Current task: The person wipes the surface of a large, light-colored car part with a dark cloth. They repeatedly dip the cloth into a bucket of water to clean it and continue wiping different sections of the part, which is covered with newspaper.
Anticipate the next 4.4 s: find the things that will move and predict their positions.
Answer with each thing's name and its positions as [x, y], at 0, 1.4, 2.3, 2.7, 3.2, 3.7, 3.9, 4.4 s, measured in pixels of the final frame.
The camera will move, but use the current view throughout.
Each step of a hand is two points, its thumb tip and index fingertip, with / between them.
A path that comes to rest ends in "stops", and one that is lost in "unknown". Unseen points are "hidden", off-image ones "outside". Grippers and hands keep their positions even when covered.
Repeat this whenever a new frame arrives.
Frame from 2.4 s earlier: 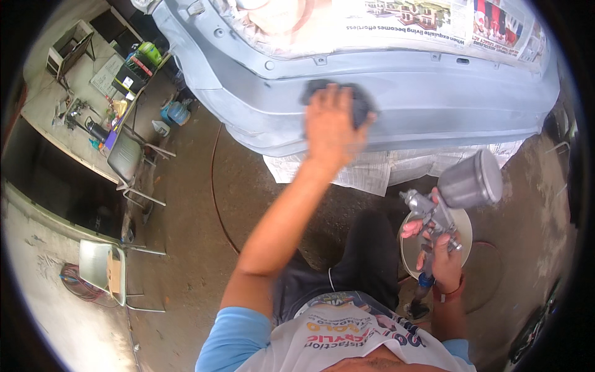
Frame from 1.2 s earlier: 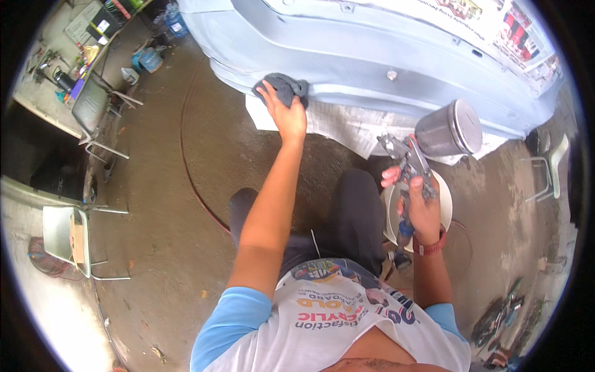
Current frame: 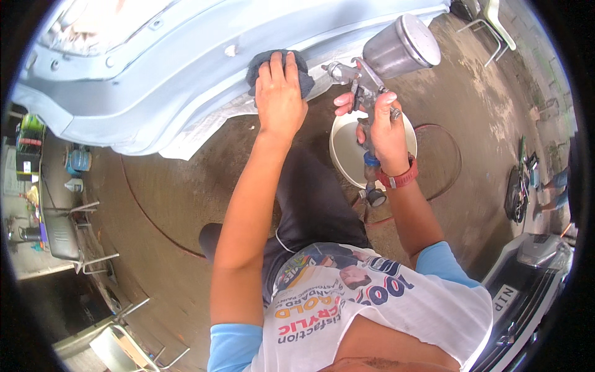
dark gray cloth: [279, 69] [279, 67] [203, 122] [168, 145] [205, 124] [147, 146] [155, 135] [196, 135]
metal paint spray gun with cup: [376, 73] [435, 45] [299, 92] [288, 110] [245, 134] [220, 138] [219, 139] [192, 150]
left hand: [292, 93]/[289, 55] [281, 98]/[296, 54] [217, 135]/[198, 113] [183, 147]/[163, 135] [232, 123]/[200, 118] [155, 145]/[136, 146] [173, 134]/[145, 133] [214, 143]/[184, 129]
right hand: [388, 87]/[358, 68] [443, 43]/[417, 35] [314, 112]/[283, 96] [299, 126]/[278, 109] [249, 160]/[247, 120] [213, 188]/[236, 120] [211, 191]/[237, 120] [187, 197]/[206, 123]

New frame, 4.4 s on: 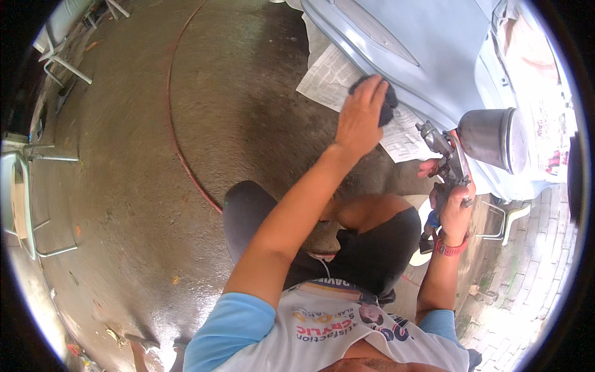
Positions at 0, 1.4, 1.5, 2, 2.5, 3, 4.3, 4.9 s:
dark gray cloth: [379, 98] [308, 126] [305, 88] [304, 26] [326, 32] [375, 186] [339, 176] [410, 148]
metal paint spray gun with cup: [462, 153] [426, 95] [420, 99] [445, 127] [441, 126] [476, 180] [475, 202] [457, 189]
left hand: [378, 119]/[384, 82] [288, 101]/[308, 101] [300, 68]/[304, 65] [311, 17]/[301, 8] [331, 51]/[310, 26] [375, 178]/[377, 157] [342, 151]/[343, 155] [416, 153]/[424, 126]
right hand: [469, 191]/[452, 135] [416, 131]/[404, 79] [408, 148]/[397, 84] [436, 163]/[424, 108] [433, 165]/[421, 108] [471, 194]/[468, 159] [483, 207]/[471, 190] [463, 200]/[457, 172]

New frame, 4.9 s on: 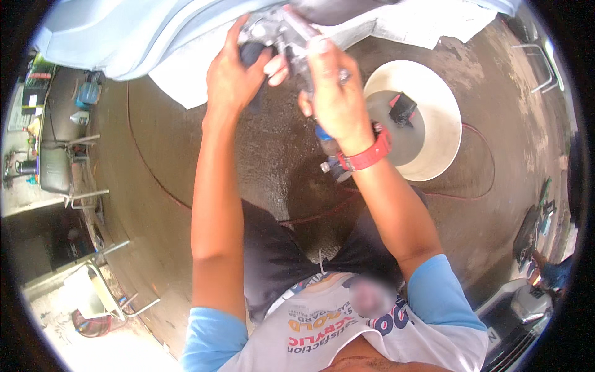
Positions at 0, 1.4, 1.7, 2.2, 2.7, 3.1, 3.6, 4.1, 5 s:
dark gray cloth: [254, 56] [211, 51] [201, 52] [186, 55] [299, 16] [392, 5] [255, 38] [387, 24] [497, 20]
metal paint spray gun with cup: [299, 39] [369, 62] [389, 66] [364, 57] [446, 50] [533, 145] hidden hidden hidden
left hand: [267, 52]/[246, 22] [182, 48]/[192, 23] outside [148, 59]/[162, 37] outside outside [214, 25]/[235, 20] [359, 4]/[365, 4] outside
right hand: [316, 39]/[285, 18] [402, 57]/[335, 50] [430, 68]/[374, 26] [371, 59]/[344, 40] [455, 67]/[419, 34] [553, 178]/[504, 121] unknown

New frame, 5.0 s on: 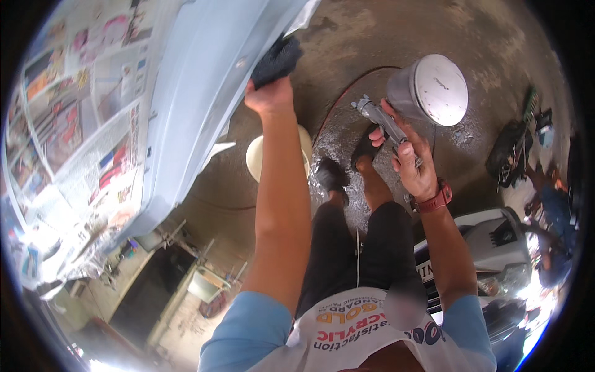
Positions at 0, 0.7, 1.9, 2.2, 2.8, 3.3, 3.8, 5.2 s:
dark gray cloth: [277, 61] [228, 152] [243, 121] [221, 160] [217, 162] [270, 86] [305, 19] outside
metal paint spray gun with cup: [407, 108] [302, 128] [320, 104] [262, 160] [250, 186] [332, 103] [496, 13] hidden
left hand: [243, 73]/[250, 50] [214, 165]/[214, 150] [226, 138]/[226, 122] [207, 174]/[207, 162] [208, 171]/[206, 159] [254, 96]/[254, 81] [289, 20]/[282, 10] outside
right hand: [402, 141]/[384, 109] [300, 170]/[298, 157] [332, 139]/[320, 109] [265, 192]/[269, 161] [256, 221]/[256, 195] [338, 155]/[321, 114] [521, 40]/[476, 25] unknown

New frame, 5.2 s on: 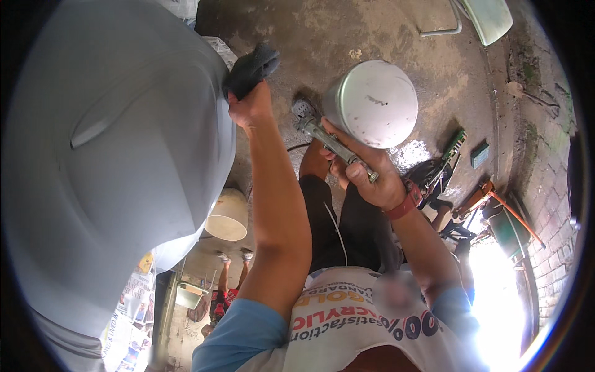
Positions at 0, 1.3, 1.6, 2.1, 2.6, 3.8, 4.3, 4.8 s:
dark gray cloth: [251, 70] outside [164, 3] [283, 131] [367, 228] [412, 232] [414, 229] [417, 226]
metal paint spray gun with cup: [351, 125] [343, 11] [331, 10] [343, 24] [292, 35] outside [76, 75] outside
left hand: [229, 87]/[230, 69] outside [192, 15]/[186, 11] [281, 131]/[271, 130] [373, 233]/[362, 232] [412, 241]/[406, 239] [434, 217]/[429, 221] [405, 234]/[406, 231]
right hand: [349, 170]/[333, 128] [345, 28]/[334, 38] [328, 30]/[319, 37] [370, 59]/[341, 46] [320, 77]/[292, 61] [152, 71]/[155, 31] [107, 139]/[103, 90] [197, 60]/[163, 37]

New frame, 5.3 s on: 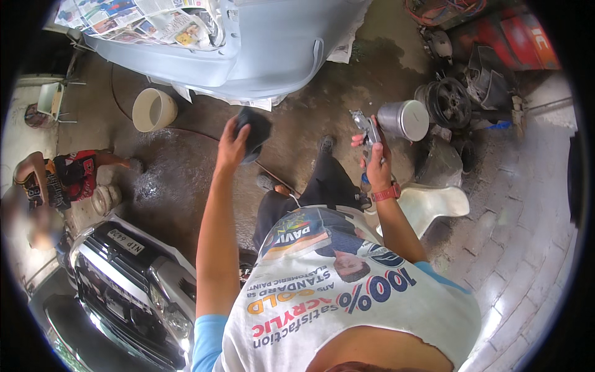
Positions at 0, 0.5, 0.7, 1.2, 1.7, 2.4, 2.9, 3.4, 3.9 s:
dark gray cloth: [253, 132] [301, 75] [296, 68] [302, 62] [303, 56] [306, 58] [246, 54] [257, 25] [248, 37]
metal paint spray gun with cup: [383, 126] [402, 108] [408, 94] [409, 86] [402, 84] [394, 89] [394, 88] [394, 86] [378, 90]
left hand: [246, 125]/[241, 116] [301, 66]/[291, 63] [298, 62]/[284, 66] [306, 63]/[297, 59] [307, 57]/[298, 53] [306, 55]/[292, 56] [255, 48]/[236, 53] [265, 20]/[234, 23] [245, 38]/[229, 31]
right hand: [379, 140]/[371, 119] [402, 125]/[387, 105] [409, 108]/[395, 90] [410, 100]/[393, 85] [406, 98]/[387, 82] [399, 107]/[377, 89] [398, 107]/[376, 88] [397, 105]/[375, 87] [380, 110]/[362, 92]

